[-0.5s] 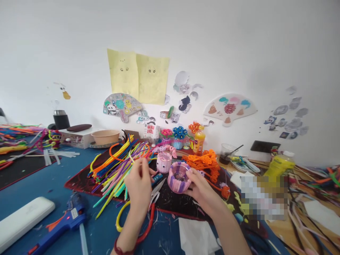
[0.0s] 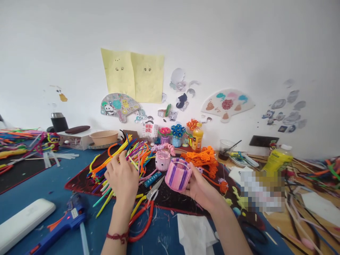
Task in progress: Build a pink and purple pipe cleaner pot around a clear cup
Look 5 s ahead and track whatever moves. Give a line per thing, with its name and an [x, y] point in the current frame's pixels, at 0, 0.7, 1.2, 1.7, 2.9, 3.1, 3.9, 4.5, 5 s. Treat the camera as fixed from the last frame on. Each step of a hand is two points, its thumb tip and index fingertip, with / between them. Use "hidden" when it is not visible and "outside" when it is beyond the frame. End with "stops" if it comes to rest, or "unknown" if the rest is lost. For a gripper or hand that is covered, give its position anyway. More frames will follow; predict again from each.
pink and purple striped pipe cleaner pot: [178, 176] [180, 177] [179, 182] [179, 183] [177, 188] [177, 187] [176, 189] [174, 191] [176, 186]
magenta pipe cleaner: hidden hidden hidden hidden hidden hidden [120, 158] [114, 168] [114, 168]
left hand: [130, 161]/[128, 153] [177, 180]/[174, 166] [133, 172]/[131, 171] [118, 166]/[112, 166] [119, 168]/[113, 167] [120, 169]/[113, 168] [105, 159]/[106, 159] [128, 153]/[129, 151] unknown
right hand: [186, 163]/[178, 167] [178, 174]/[177, 168] [175, 180]/[176, 172] [175, 184]/[176, 173] [172, 185]/[172, 177] [172, 185]/[172, 176] [171, 188]/[171, 178] [170, 190]/[170, 178] [173, 185]/[171, 173]

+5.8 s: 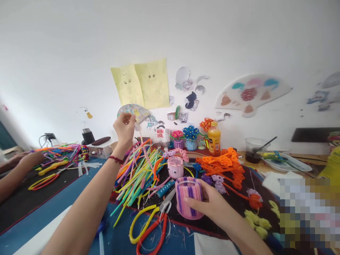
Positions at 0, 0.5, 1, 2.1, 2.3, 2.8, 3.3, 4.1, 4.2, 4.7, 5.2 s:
pink and purple striped pipe cleaner pot: [189, 198] [191, 196] [194, 202] [194, 202] [194, 202] [194, 202] [194, 202] [196, 198] [198, 200] [195, 188] [184, 168]
pale pink pipe cleaner: [144, 147] [139, 106] [179, 199] [174, 173] [181, 172] [187, 182] [195, 182] [193, 180] [194, 181] [191, 174] [194, 178]
left hand: [139, 117]/[138, 116] [118, 96]/[119, 99] [179, 135]/[176, 146] [161, 161]/[159, 163] [161, 162]/[159, 164] [171, 171]/[171, 175] [187, 182]/[190, 186] [182, 180]/[181, 184] [182, 181]/[182, 185] [183, 179]/[186, 182] [188, 187]/[190, 193]
right hand: [184, 199]/[185, 183] [187, 199]/[188, 182] [199, 186]/[195, 174] [195, 196]/[206, 199] [199, 184]/[209, 180] [205, 181]/[209, 187] [212, 178]/[213, 177] [202, 185]/[205, 193] [203, 185]/[204, 186] [198, 180]/[195, 189] [197, 176]/[190, 177]

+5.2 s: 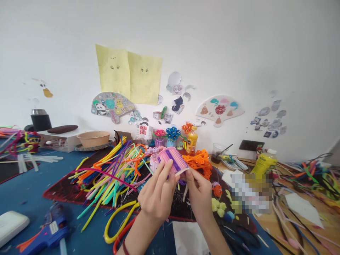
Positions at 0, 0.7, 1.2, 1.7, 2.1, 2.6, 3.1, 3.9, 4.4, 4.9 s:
pink and purple striped pipe cleaner pot: [172, 163] [173, 180] [166, 170] [166, 173] [170, 183] [171, 181] [174, 185] [172, 189] [170, 187] [170, 187]
pale pink pipe cleaner: [182, 171] [192, 184] [181, 177] [183, 179] [192, 186] [194, 186] [196, 186] [172, 174] [170, 165] [178, 177]
left hand: [176, 179]/[178, 184] [182, 195]/[187, 200] [170, 182]/[170, 186] [174, 189]/[176, 192] [177, 203]/[188, 206] [182, 203]/[189, 207] [185, 202]/[193, 209] [164, 177]/[169, 178] [161, 165]/[161, 169] [172, 175]/[175, 177]
right hand: [185, 169]/[176, 171] [188, 173]/[177, 179] [186, 173]/[173, 174] [185, 175]/[174, 181] [182, 182]/[173, 183] [180, 181]/[172, 181] [181, 181]/[173, 174] [178, 176]/[177, 186] [187, 171]/[184, 174] [184, 177]/[181, 178]

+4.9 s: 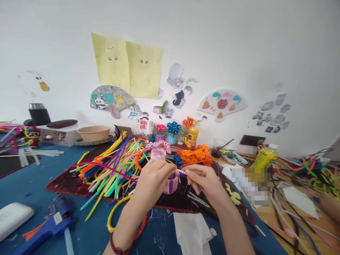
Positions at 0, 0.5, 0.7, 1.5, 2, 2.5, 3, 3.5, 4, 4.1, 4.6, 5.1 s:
pale pink pipe cleaner: [179, 171] [174, 163] [173, 164] [178, 172] [187, 171] [185, 171] [184, 167] [184, 168] [184, 167] [183, 166] [176, 178] [176, 187]
left hand: [173, 168]/[176, 170] [169, 167]/[167, 175] [170, 168]/[168, 177] [177, 171]/[178, 174] [179, 176]/[181, 177] [175, 174]/[178, 168] [169, 160]/[171, 160] [174, 161]/[174, 160] [170, 157]/[173, 158] [168, 157]/[171, 157] [161, 167]/[166, 157] [165, 173]/[171, 174]
right hand: [185, 171]/[182, 172] [199, 165]/[197, 163] [199, 163]/[197, 160] [198, 159]/[199, 162] [195, 160]/[197, 168] [198, 161]/[201, 167] [193, 166]/[187, 163] [195, 161]/[191, 160] [197, 159]/[192, 156] [197, 159]/[192, 156] [183, 164]/[180, 157] [178, 170]/[170, 167]

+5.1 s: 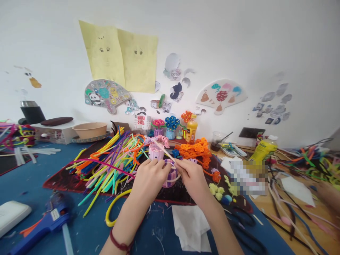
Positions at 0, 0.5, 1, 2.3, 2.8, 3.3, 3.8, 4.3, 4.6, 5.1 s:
left hand: [162, 167]/[168, 168] [163, 167]/[168, 166] [165, 158]/[165, 154] [163, 159]/[166, 162] [164, 159]/[167, 163] [164, 159]/[167, 161] [165, 159]/[168, 161] [165, 160]/[169, 162] [165, 160]/[169, 161] [164, 157]/[164, 162]
right hand: [176, 164]/[167, 161] [175, 168]/[167, 172] [177, 165]/[178, 179] [176, 166]/[171, 164] [177, 162]/[173, 171] [182, 160]/[178, 155] [178, 162]/[174, 162] [179, 162]/[174, 165] [179, 162]/[174, 170] [178, 165]/[181, 178]

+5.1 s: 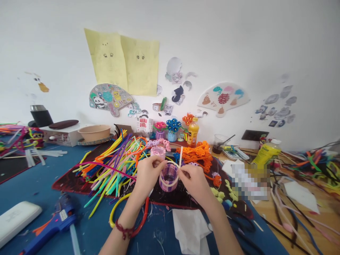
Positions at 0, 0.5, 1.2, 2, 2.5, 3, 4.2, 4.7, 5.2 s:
pale pink pipe cleaner: [169, 186] [169, 179] [170, 189] [170, 186] [170, 185] [168, 186] [163, 188] [165, 189] [165, 185]
left hand: [166, 162]/[165, 167] [165, 161]/[166, 165] [167, 166]/[167, 171] [167, 166]/[168, 169] [165, 165]/[167, 166] [171, 164]/[173, 167] [175, 161]/[170, 169] [173, 161]/[168, 168] [171, 159]/[169, 165]
right hand: [179, 170]/[182, 182] [180, 170]/[186, 176] [178, 175]/[184, 187] [179, 172]/[185, 183] [179, 170]/[182, 180] [177, 169]/[180, 180] [169, 169]/[175, 182] [170, 169]/[173, 177] [170, 168]/[170, 171]

